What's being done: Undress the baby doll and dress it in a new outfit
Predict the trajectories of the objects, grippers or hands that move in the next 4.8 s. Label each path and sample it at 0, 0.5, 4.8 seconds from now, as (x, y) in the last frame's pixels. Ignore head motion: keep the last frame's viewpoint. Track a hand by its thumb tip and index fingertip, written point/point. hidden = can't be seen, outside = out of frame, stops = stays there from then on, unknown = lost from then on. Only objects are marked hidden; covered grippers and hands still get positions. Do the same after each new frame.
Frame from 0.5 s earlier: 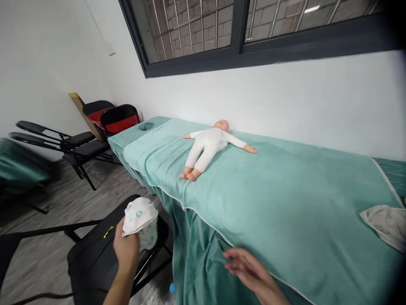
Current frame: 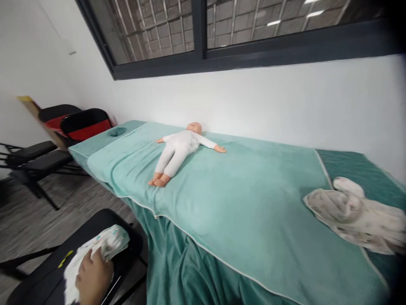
white outfit with teal prints: (101, 252) (129, 237) hidden
cream long-sleeved baby shirt: (336, 212) (336, 212) (308, 195)
left hand: (115, 255)/(107, 245) (233, 231)/(235, 225) (305, 183)/(299, 180)

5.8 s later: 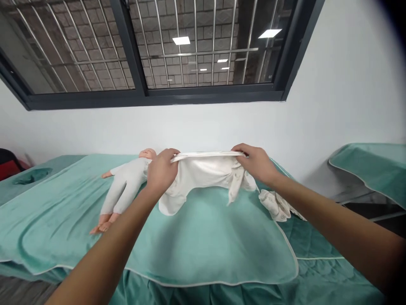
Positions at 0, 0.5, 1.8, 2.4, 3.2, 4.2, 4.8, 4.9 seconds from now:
cream long-sleeved baby shirt: (206, 172) (208, 195) (209, 191) (211, 188) (210, 186) (208, 191) stops
left hand: (176, 159)/(179, 156) (182, 169)/(179, 167) (197, 178)/(190, 171) (200, 179)/(193, 176) (198, 174)/(193, 172) (200, 202)/(199, 209) (165, 187)/(161, 188) (164, 183)/(162, 185)
right hand: (240, 157)/(232, 153) (238, 168)/(237, 168) (218, 180)/(222, 169) (224, 175)/(224, 171) (209, 183)/(205, 181) (226, 196)/(230, 202) (195, 184)/(196, 180) (194, 183)/(194, 178)

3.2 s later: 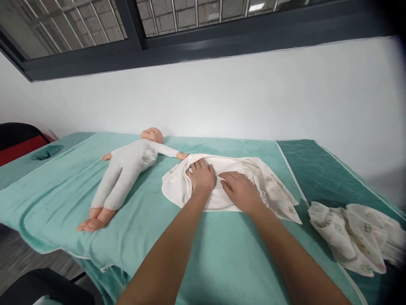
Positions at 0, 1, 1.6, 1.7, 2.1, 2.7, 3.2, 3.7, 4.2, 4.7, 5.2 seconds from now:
cream long-sleeved baby shirt: (225, 183) (222, 193) (219, 193) (219, 192) (218, 192) (219, 192) (216, 193) (223, 194) stops
left hand: (210, 165)/(203, 161) (209, 211)/(207, 218) (165, 178)/(161, 179) (164, 174)/(162, 175) (157, 173)/(154, 170) (175, 180)/(172, 180) (197, 185)/(199, 172) stops
right hand: (224, 181)/(219, 176) (249, 205)/(254, 213) (205, 179)/(206, 173) (203, 178)/(204, 170) (204, 179)/(206, 170) (205, 180)/(206, 171) (214, 172)/(213, 168) (269, 180)/(277, 181) (303, 179)/(296, 165) (274, 163)/(278, 158) (286, 165)/(289, 156)

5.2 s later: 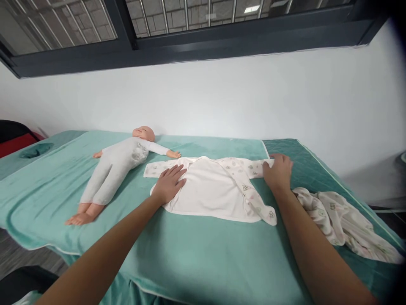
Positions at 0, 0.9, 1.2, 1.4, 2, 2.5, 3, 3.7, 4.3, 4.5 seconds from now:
left hand: (184, 180)/(186, 170) (180, 178)/(182, 172) (199, 177)/(201, 175) (226, 171)/(224, 174) (233, 166)/(229, 161) (235, 166)/(232, 162) (236, 168)/(231, 153) (240, 175)/(235, 157) (239, 170)/(237, 158) (246, 175)/(248, 168)
right hand: (266, 163)/(270, 155) (249, 172)/(257, 179) (249, 180)/(261, 187) (248, 176)/(256, 184) (247, 182)/(247, 183) (238, 182)/(239, 187) (273, 169)/(281, 162) (245, 173)/(247, 177) (250, 171)/(257, 181) (249, 179)/(261, 185)

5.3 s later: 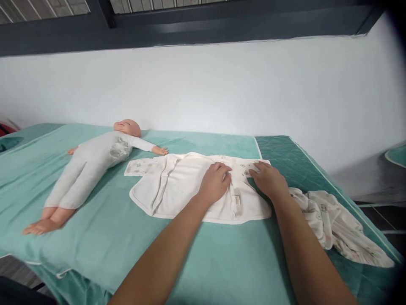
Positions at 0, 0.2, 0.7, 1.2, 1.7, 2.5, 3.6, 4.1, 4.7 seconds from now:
baby doll with white cloth body: (99, 154) (99, 154) (99, 154) (99, 154) (99, 154) (99, 154) (60, 141) (148, 143) (202, 159)
cream long-sleeved baby shirt: (198, 187) (198, 187) (190, 194) (185, 191) (208, 189) (208, 179) stops
left hand: (230, 174)/(232, 170) (224, 173)/(230, 170) (77, 163)/(84, 154) (120, 170)/(130, 164) (169, 160)/(169, 159) (133, 148)/(137, 143) (27, 139)/(54, 143) (119, 141)/(137, 140) (186, 162)/(188, 162)
right hand: (252, 169)/(253, 164) (255, 168)/(256, 162) (169, 169)/(174, 161) (180, 147)/(187, 144) (229, 163)/(239, 167) (227, 153)/(231, 147) (83, 108)/(99, 104) (162, 100)/(182, 98) (209, 131)/(220, 128)

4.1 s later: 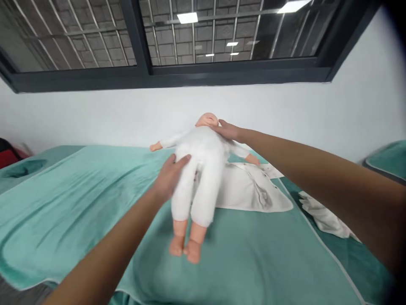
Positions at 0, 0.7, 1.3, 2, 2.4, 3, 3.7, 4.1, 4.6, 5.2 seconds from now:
baby doll with white cloth body: (201, 157) (230, 170) (233, 173) (236, 177) (238, 179) (237, 180) (233, 174) (233, 174) (230, 172) (228, 175)
cream long-sleeved baby shirt: (235, 186) (235, 186) (233, 197) (227, 195) (226, 194) (229, 196) (227, 193) (226, 194) (226, 194) (237, 192)
left hand: (191, 155)/(189, 155) (224, 172)/(220, 173) (208, 167)/(207, 174) (194, 166)/(194, 168) (192, 164)/(191, 168) (197, 167)/(195, 166) (196, 168)/(193, 170) (194, 167)/(192, 169) (206, 156)/(204, 157) (230, 162)/(229, 165)
right hand: (208, 126)/(214, 123) (233, 147)/(237, 144) unknown

